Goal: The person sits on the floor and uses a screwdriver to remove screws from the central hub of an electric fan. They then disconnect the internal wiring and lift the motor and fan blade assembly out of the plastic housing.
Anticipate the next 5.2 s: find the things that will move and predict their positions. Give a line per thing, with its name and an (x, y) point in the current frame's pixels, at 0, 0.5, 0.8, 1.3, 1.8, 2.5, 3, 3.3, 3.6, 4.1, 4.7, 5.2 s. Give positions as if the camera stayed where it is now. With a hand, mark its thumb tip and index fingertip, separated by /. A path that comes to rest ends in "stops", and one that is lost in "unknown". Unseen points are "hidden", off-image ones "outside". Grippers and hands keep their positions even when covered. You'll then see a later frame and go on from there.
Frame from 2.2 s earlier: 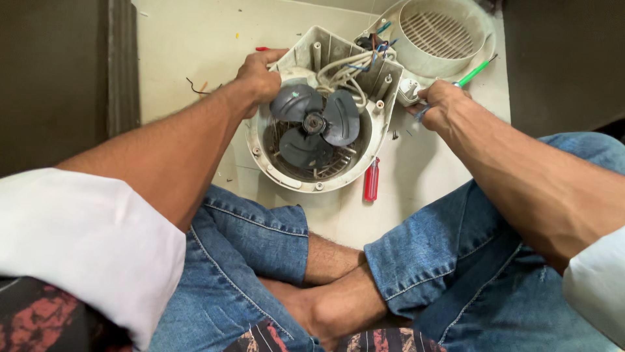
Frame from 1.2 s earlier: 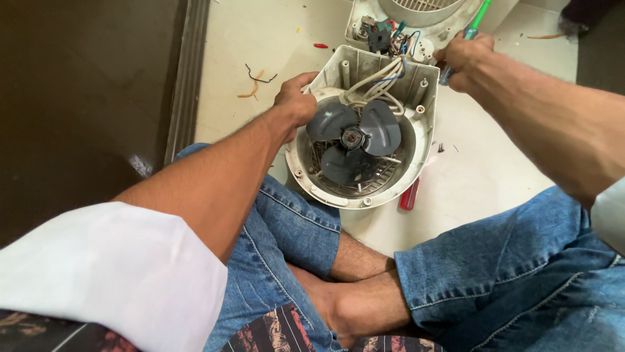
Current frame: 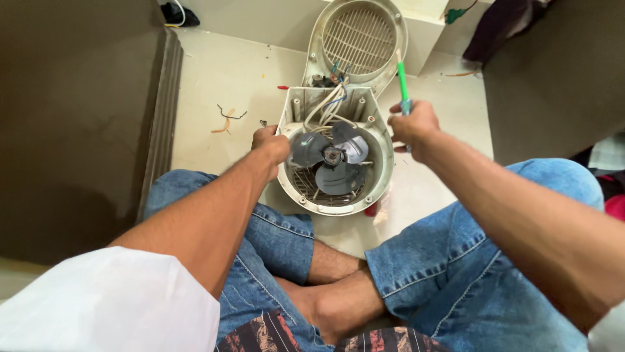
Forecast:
dark grey fan blade assembly: (333, 156) (337, 155) (341, 156) (344, 153) stops
green screwdriver with clear handle: (405, 100) (401, 124) (399, 115) (386, 132) (384, 127) (378, 129) (377, 128) (381, 129) (379, 125) (379, 133) (386, 135) (393, 132)
left hand: (285, 142)/(291, 130) (288, 142)/(292, 134) (293, 149)/(295, 140) (315, 151)/(293, 103) (325, 161)/(314, 145) (320, 152)/(313, 146) (324, 162)/(313, 149) (326, 165)/(308, 136) (327, 167)/(308, 131) (321, 151)/(306, 130) (319, 149)/(306, 153) (316, 149)/(313, 148)
right hand: (389, 122)/(391, 112) (398, 144)/(396, 133) (398, 139)/(394, 127) (366, 175)/(392, 140) (374, 164)/(390, 131) (372, 162)/(382, 131) (372, 150)/(384, 126) (371, 146)/(386, 133) (370, 142)/(387, 130) (374, 150)/(389, 136) (376, 145)/(387, 153) (378, 149)/(397, 141)

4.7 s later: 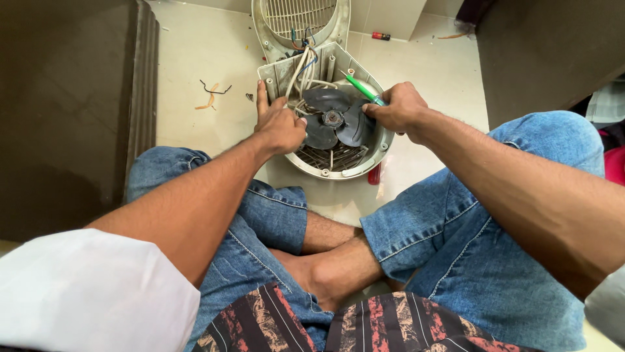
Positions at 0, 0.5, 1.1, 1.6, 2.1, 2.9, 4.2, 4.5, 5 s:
white plastic fan housing: (327, 113) (328, 114) (331, 113) (334, 107) (330, 103) stops
white fan cover with grille: (301, 20) (301, 20) (273, 31) (228, 58) (200, 86) (191, 86) stops
dark grey fan blade assembly: (332, 119) (333, 120) (339, 118) (348, 108) (346, 99) (341, 99) stops
green screwdriver with clear handle: (374, 99) (381, 95) (376, 94) (367, 77) (370, 90) (364, 90) (361, 79) (353, 86) (347, 81)
left hand: (306, 120)/(293, 125) (302, 120)/(300, 119) (271, 111)/(264, 71) (283, 119)/(267, 83) (288, 122)/(265, 94) (309, 117)/(309, 93) (300, 111)/(303, 90) stops
right hand: (364, 111)/(377, 118) (367, 115)/(386, 104) (369, 109)/(387, 95) (352, 108)/(375, 89) (365, 114)/(377, 89) (355, 116)/(372, 94) (382, 90)/(378, 72) (382, 90)/(379, 74) (373, 80)/(376, 61)

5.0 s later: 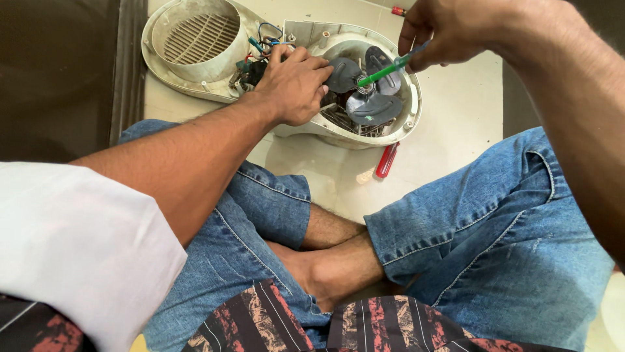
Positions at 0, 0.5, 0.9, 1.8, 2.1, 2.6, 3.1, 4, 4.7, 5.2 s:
green screwdriver with clear handle: (394, 66) (406, 58) (433, 96) (418, 132) (414, 138) stops
red-handled screwdriver: (388, 157) (388, 157) (388, 157) (388, 157) (388, 157) (403, 146) (440, 89) (426, 49) (371, 62) (362, 66)
right hand: (410, 69)/(415, 49) (424, 52)/(426, 54) (432, 94)/(430, 102) (413, 127)/(429, 139) (392, 144)/(409, 152) (405, 133)/(411, 140) (440, 68)/(440, 86) (410, 67)/(417, 50) (370, 76)/(368, 61) (364, 78)/(360, 64)

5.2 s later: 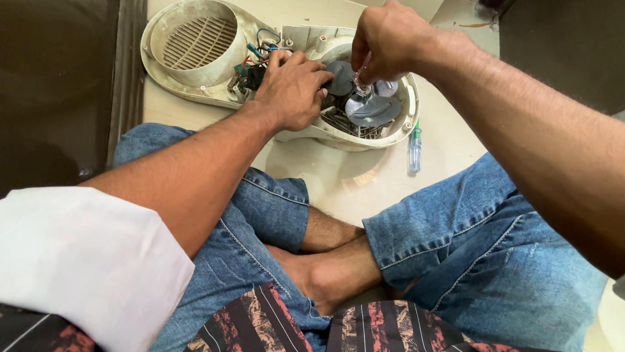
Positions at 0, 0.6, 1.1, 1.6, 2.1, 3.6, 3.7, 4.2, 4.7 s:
right hand: (364, 83)/(360, 69) (371, 81)/(355, 72) (369, 81)/(355, 69) (367, 80)/(348, 69) (369, 71)/(346, 76) (367, 72)/(354, 72) (366, 72)/(353, 72) stops

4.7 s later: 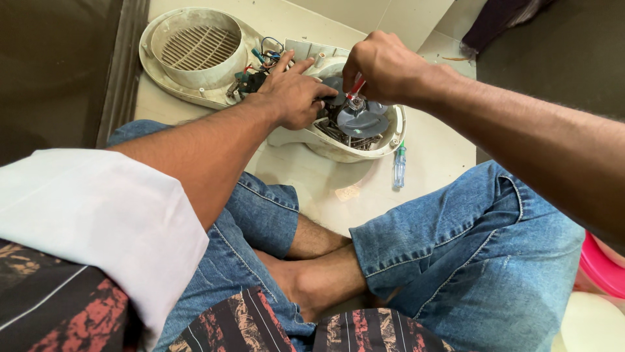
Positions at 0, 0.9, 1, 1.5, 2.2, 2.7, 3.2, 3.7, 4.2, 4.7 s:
white plastic fan housing: (340, 101) (342, 102) (341, 102) (342, 98) (343, 117) stops
dark grey fan blade assembly: (355, 103) (356, 103) (355, 104) (359, 101) (360, 121) (364, 113) stops
red-handled screwdriver: (356, 87) (359, 72) (357, 67) (369, 63) (371, 91) (376, 83) (376, 73) (411, 52) (379, 72) (369, 80)
left hand: (320, 109)/(334, 95) (324, 113)/(330, 93) (318, 105)/(329, 93) (316, 96)/(332, 82) (323, 130)/(330, 106) (318, 110)/(335, 90) (316, 107)/(335, 85) (318, 112)/(327, 92) (316, 113)/(326, 95) (328, 126)/(342, 82)
right hand: (362, 92)/(347, 88) (356, 79)/(344, 61) (352, 82)/(350, 58) (360, 72)/(375, 59) (366, 98)/(375, 83) (366, 91)/(374, 79) (371, 79)/(381, 68) (396, 51)/(409, 45) (369, 81)/(381, 68) (361, 95)/(368, 81)

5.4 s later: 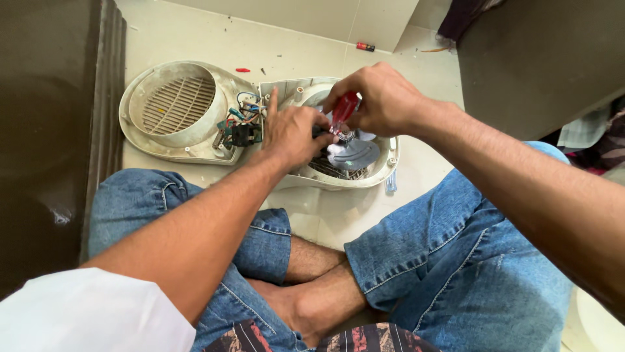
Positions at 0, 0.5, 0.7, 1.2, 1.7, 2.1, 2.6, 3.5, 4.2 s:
red-handled screwdriver: (343, 110) (337, 113) (339, 110) (343, 115) (349, 116) (357, 112) (357, 110) (354, 117) (352, 109)
right hand: (349, 125)/(330, 107) (340, 106)/(367, 86) (334, 105)/(355, 100) (355, 113)/(345, 97) (339, 97)/(357, 94) (369, 111)/(350, 97) (351, 94)/(368, 80) (367, 119)/(343, 107) (356, 110)/(347, 96)

